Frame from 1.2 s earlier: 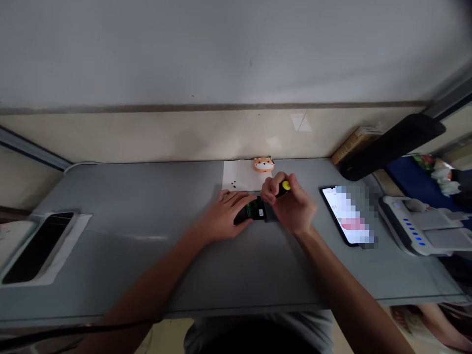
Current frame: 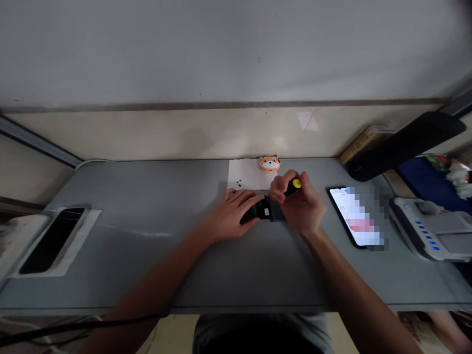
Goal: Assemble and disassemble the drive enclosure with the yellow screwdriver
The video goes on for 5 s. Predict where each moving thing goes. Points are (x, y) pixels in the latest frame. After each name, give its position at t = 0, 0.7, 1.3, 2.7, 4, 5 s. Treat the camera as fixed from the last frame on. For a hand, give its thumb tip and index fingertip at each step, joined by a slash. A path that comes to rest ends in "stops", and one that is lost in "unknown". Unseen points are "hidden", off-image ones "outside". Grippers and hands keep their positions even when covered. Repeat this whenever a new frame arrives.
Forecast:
left hand: (257, 217)/(263, 199) (257, 217)/(263, 201) (257, 216)/(262, 200) (257, 218)/(262, 201) (256, 215)/(258, 207) (255, 213)/(258, 207)
right hand: (304, 167)/(286, 194) (308, 166)/(287, 193) (305, 167)/(287, 194) (303, 167)/(296, 193) (308, 163)/(295, 176) (310, 161)/(291, 174)

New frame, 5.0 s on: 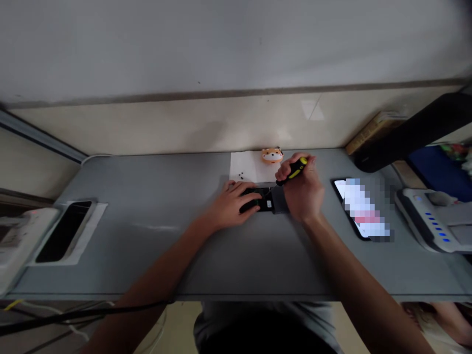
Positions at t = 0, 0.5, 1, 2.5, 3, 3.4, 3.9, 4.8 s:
right hand: (314, 151)/(294, 165) (316, 152)/(289, 167) (315, 154)/(291, 161) (303, 157)/(294, 167) (313, 155)/(292, 161) (308, 152)/(288, 165) (301, 157)/(294, 169) (306, 151)/(284, 166)

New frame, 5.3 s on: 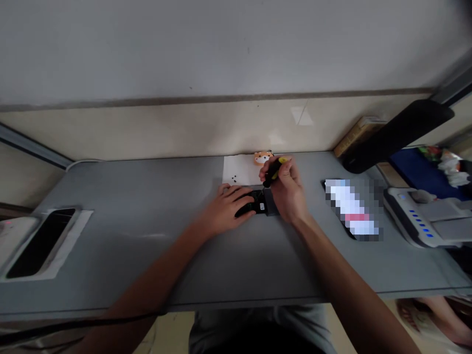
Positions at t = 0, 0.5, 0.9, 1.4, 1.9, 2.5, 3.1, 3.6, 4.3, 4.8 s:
right hand: (288, 157)/(275, 166) (292, 159)/(272, 173) (292, 158)/(272, 174) (291, 159)/(272, 174) (290, 159)/(270, 175) (290, 158)/(272, 175) (288, 162)/(269, 177) (288, 163)/(269, 178) stops

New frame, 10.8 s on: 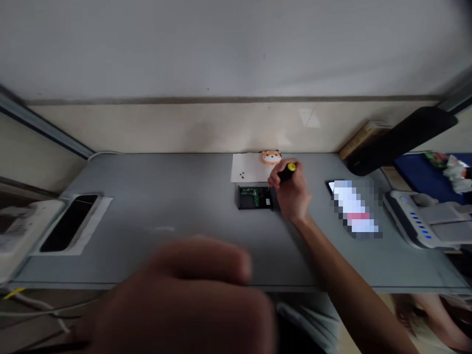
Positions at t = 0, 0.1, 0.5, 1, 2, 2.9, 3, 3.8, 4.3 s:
yellow and black screwdriver: (286, 174) (282, 175) (284, 173) (284, 173) (266, 182) (288, 174) (281, 177) (285, 175) (337, 164)
right hand: (299, 162)/(281, 174) (300, 161)/(280, 174) (298, 160)/(279, 174) (296, 161)/(278, 175) (274, 168)/(265, 182) (297, 160)/(287, 173) (290, 160)/(280, 176) (294, 158)/(286, 175) (351, 150)/(349, 157)

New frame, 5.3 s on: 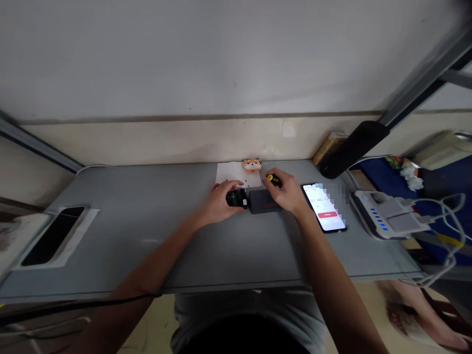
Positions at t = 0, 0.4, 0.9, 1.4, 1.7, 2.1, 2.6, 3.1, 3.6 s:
yellow and black screwdriver: (274, 181) (269, 189) (268, 187) stops
green circuit board: (237, 199) (246, 213) (249, 225) stops
left hand: (240, 208)/(243, 185) (245, 225)/(247, 201) (227, 196)/(228, 192) (216, 191)/(218, 194) (216, 192)/(217, 195) (216, 191)/(213, 198) (220, 192)/(212, 205) stops
right hand: (264, 179)/(262, 182) (264, 190)/(262, 189) (260, 187)/(260, 188) stops

